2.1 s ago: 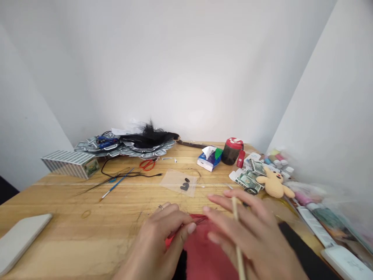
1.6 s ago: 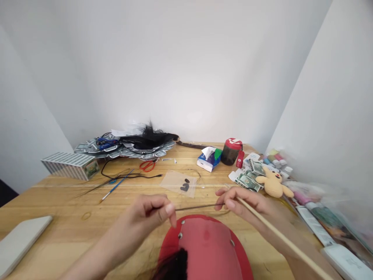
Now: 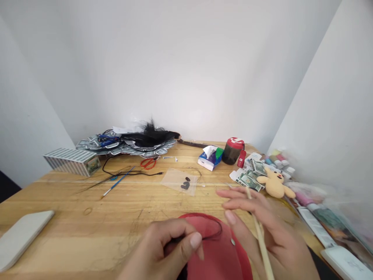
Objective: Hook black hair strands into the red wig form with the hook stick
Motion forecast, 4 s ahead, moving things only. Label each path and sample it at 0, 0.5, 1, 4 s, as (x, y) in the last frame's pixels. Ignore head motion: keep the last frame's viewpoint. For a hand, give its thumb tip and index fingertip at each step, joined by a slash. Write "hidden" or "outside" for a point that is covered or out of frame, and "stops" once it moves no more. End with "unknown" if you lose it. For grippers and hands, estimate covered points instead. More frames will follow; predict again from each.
wooden hook stick: (261, 240) (232, 247) (219, 248) (234, 250)
thin strand of black hair: (211, 237) (201, 233) (190, 224) (182, 244)
left hand: (203, 231)/(200, 262) (198, 225)/(204, 239) (190, 214)/(186, 231) (177, 246)/(182, 260)
right hand: (227, 214)/(222, 211) (210, 227)/(201, 234) (197, 229)/(190, 235) (198, 237)/(200, 247)

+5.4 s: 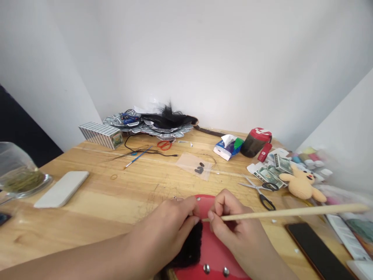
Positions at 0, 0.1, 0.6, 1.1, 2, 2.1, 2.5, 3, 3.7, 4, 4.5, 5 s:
wooden hook stick: (283, 213) (282, 211) (275, 207) (267, 199) (271, 201) (272, 201) (278, 203) (270, 202) (260, 194) (255, 193) (261, 200) (252, 195)
thin strand of black hair: (199, 220) (199, 220) (198, 221) (199, 219) (198, 217) (198, 218) (199, 219) (199, 219) (198, 221) (189, 216) (188, 215) (188, 218)
left hand: (192, 215)/(196, 225) (191, 217)/(195, 229) (181, 227)/(191, 238) (188, 245)/(190, 244) (184, 234)/(195, 240) (188, 234)/(196, 239) (189, 234)/(195, 242) (187, 237)/(193, 242) (187, 222)/(196, 231) (185, 208)/(183, 219) (186, 203)/(185, 215) (185, 208)/(187, 222)
right hand: (211, 213)/(220, 221) (211, 213)/(220, 220) (211, 210)/(219, 218) (209, 207)/(219, 214) (210, 208)/(216, 220) (211, 207)/(215, 219) (211, 207)/(216, 219) (211, 211)/(215, 219) (211, 207)/(215, 217) (209, 205)/(214, 214) stops

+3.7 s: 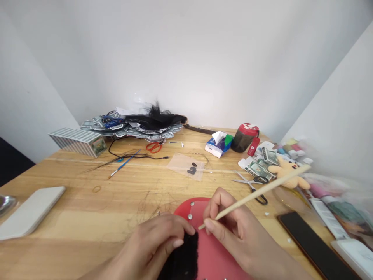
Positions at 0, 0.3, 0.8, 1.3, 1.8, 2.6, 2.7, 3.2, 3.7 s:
wooden hook stick: (255, 195) (250, 195) (256, 201) (247, 197) (250, 198) (259, 196) (261, 198) (301, 206) (314, 233)
thin strand of black hair: (193, 233) (182, 229) (181, 229) (181, 232) (183, 235) (171, 224) (170, 223) hidden hidden
left hand: (181, 236)/(190, 246) (177, 221)/(176, 232) (178, 216)/(178, 228) (177, 222)/(181, 235) (182, 225)/(185, 239) (160, 218)/(148, 221) (150, 213)/(139, 216) (129, 175)/(127, 181) (161, 209)/(170, 211)
right hand: (206, 214)/(210, 225) (203, 213)/(210, 223) (200, 216)/(206, 227) (202, 215)/(208, 225) (200, 217)/(215, 230) (206, 205)/(218, 222) (205, 206)/(216, 223) (219, 195)/(226, 206) (243, 188)/(238, 187)

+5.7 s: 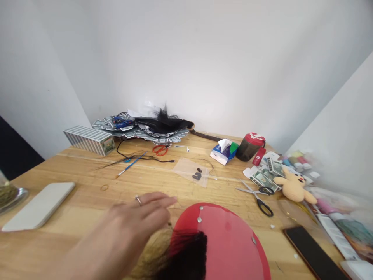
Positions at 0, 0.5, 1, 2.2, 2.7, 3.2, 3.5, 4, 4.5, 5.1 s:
wooden hook stick: hidden hidden (270, 256) (270, 261) (269, 262) (288, 243) (293, 227) (281, 216) (278, 215) (270, 209)
left hand: (152, 218)/(168, 220) (193, 278)/(188, 279) (195, 270)/(189, 274) unknown

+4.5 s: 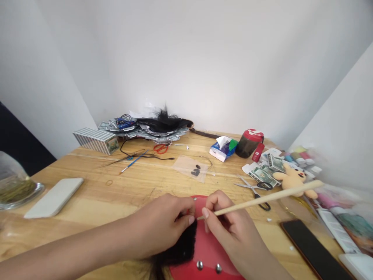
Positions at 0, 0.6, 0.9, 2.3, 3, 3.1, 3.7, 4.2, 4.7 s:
wooden hook stick: (260, 201) (254, 196) (251, 193) (262, 203) (269, 206) (270, 208) (259, 199) (249, 192) (254, 192)
left hand: (191, 217)/(187, 231) (187, 219)/(192, 233) (174, 232)/(181, 245) (182, 225)/(193, 228) (174, 203)/(178, 215) (175, 203)/(180, 215) (176, 202)/(179, 216) (179, 206)/(182, 220) (180, 209)/(182, 222)

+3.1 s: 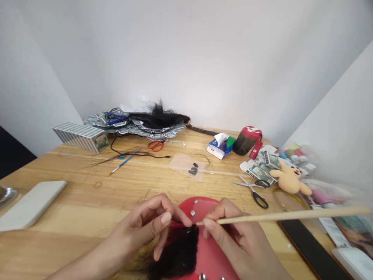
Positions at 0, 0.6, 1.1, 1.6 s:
wooden hook stick: (283, 216) (270, 206) (258, 197) (264, 198)
right hand: (206, 217)/(207, 234) (207, 216)/(209, 235) (204, 212)/(215, 238) (208, 208)/(219, 236)

